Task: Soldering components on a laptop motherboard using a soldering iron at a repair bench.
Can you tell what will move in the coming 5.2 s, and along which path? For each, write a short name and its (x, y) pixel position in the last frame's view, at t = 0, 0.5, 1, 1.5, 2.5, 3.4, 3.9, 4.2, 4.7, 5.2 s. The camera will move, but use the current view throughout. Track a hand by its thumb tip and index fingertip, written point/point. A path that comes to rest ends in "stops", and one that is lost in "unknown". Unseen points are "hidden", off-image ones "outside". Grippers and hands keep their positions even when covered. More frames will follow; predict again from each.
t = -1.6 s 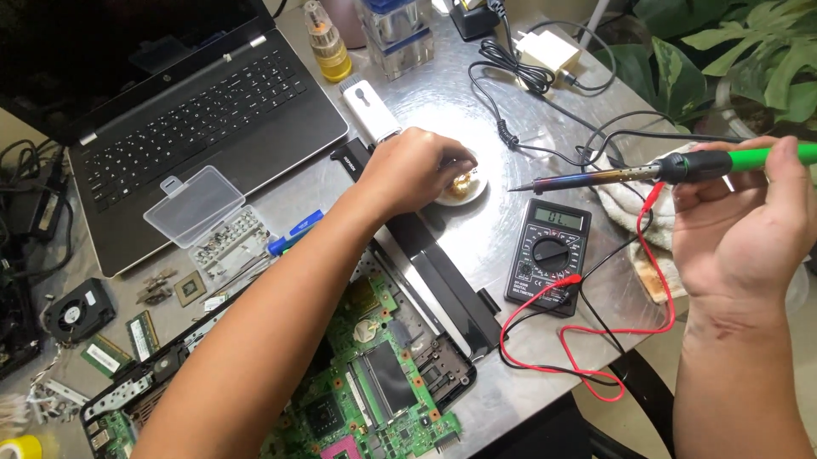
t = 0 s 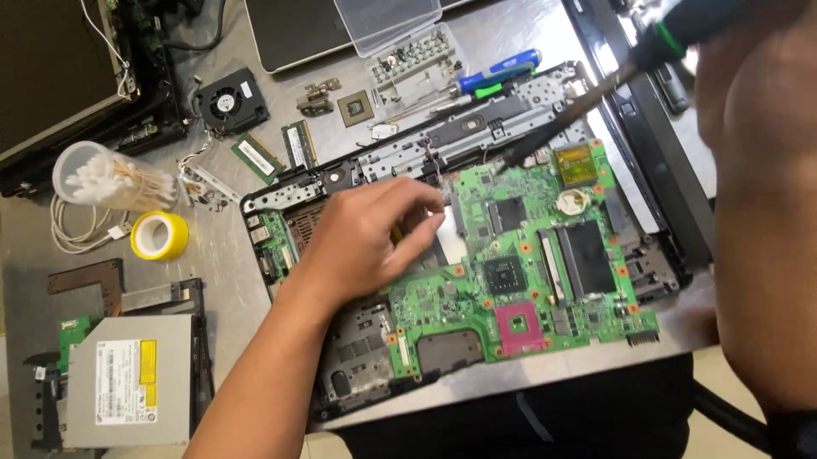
green and black soldering iron: (651, 51) (638, 83) (616, 104) (608, 108) (605, 117) (582, 126) (573, 127) stops
small yellow solder wire spool: (397, 232) (412, 223) (416, 221) (418, 222) (423, 223) hidden hidden hidden hidden hidden
left hand: (441, 220)/(442, 210) (458, 204)/(457, 198) (457, 201)/(458, 191) (462, 199)/(460, 187) (456, 192)/(458, 184) (464, 198)/(464, 192) stops
right hand: outside outside/(704, 10) (735, 13)/(675, 36) (728, 15)/(669, 44) (706, 29)/(672, 46) (722, 28)/(643, 66) (726, 50)/(629, 86) (719, 53)/(701, 2) (718, 53)/(698, 7) (712, 65)/(707, 1)

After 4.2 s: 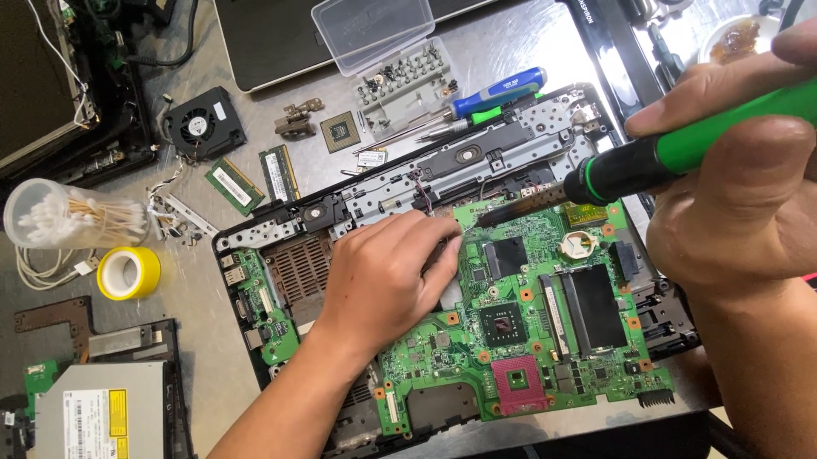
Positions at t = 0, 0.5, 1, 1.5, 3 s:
green and black soldering iron: (581, 184) (580, 184) (580, 185) (580, 186) outside
left hand: (459, 241)/(460, 231) (458, 239)/(462, 230) (459, 239)/(463, 232) (460, 236)/(462, 232) (449, 261)/(446, 243)
right hand: (778, 122)/(748, 43) (776, 119)/(743, 46) (766, 132)/(757, 43) (766, 137)/(716, 62) unknown

